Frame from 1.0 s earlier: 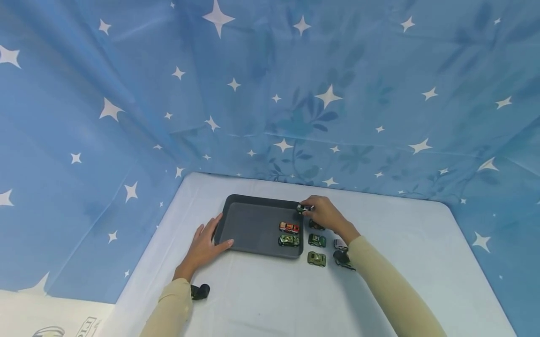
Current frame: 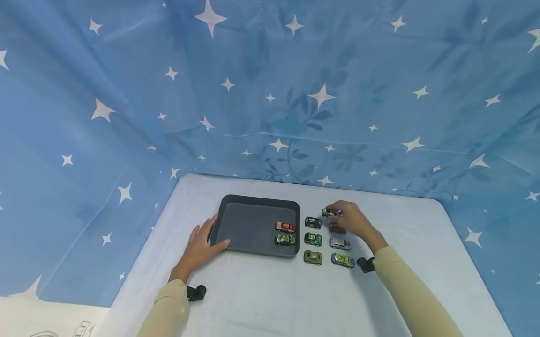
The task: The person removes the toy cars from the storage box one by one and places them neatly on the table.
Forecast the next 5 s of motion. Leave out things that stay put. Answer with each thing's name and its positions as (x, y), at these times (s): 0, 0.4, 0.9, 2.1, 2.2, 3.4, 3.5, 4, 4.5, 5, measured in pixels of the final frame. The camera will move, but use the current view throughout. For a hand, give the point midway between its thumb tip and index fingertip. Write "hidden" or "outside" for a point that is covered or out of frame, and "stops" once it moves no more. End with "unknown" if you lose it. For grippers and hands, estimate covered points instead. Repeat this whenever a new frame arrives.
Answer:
white and green toy car: (332, 213) (343, 216) (355, 220) (363, 231) stops
right hand: (332, 215) (342, 217) (355, 221) (363, 234) (363, 233) (362, 222) (361, 220) (351, 214) (335, 207) (319, 203)

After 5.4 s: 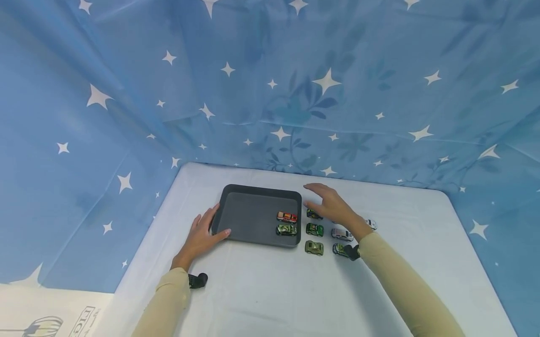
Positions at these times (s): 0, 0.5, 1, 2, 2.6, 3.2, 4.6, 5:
orange toy car: (287, 216) (287, 216) (287, 216) (284, 216) (284, 215) (283, 216) (303, 212) (313, 215)
right hand: (308, 195) (291, 200) (284, 206) (285, 218) (284, 217) (282, 216) (301, 213) (311, 216)

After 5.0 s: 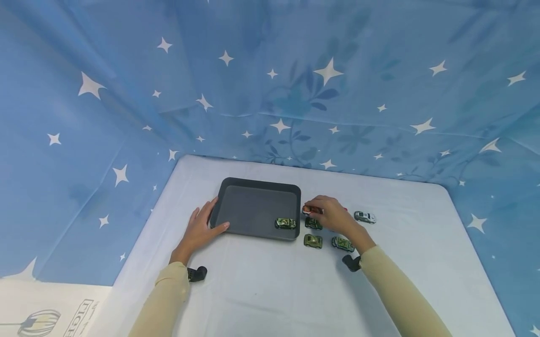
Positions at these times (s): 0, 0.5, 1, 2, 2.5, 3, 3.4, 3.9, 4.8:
orange toy car: (312, 210) (334, 213) (351, 220) (370, 230) stops
right hand: (311, 211) (333, 214) (349, 221) (369, 232) (370, 233) (369, 234) (369, 233) (367, 230) (351, 213)

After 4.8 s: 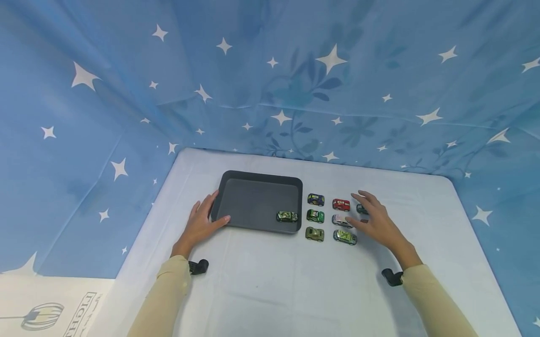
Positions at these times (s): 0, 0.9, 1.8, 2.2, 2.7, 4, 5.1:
green camouflage toy car: (287, 216) (287, 216) (287, 216) (287, 216) (285, 217) (284, 213) (298, 211)
right hand: (354, 207) (314, 196) (285, 202) (280, 211) (284, 217) (283, 214) (296, 212)

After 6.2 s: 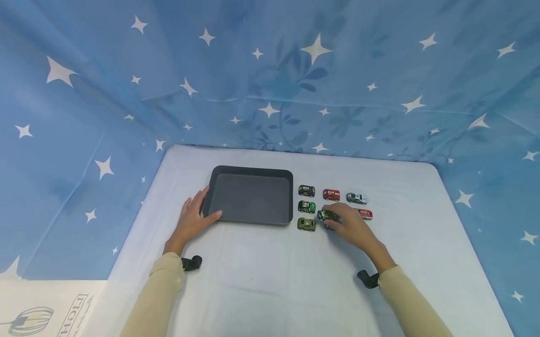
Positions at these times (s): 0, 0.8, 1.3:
green camouflage toy car: (328, 216) (359, 224) (362, 228)
right hand: (328, 216) (359, 224) (363, 230)

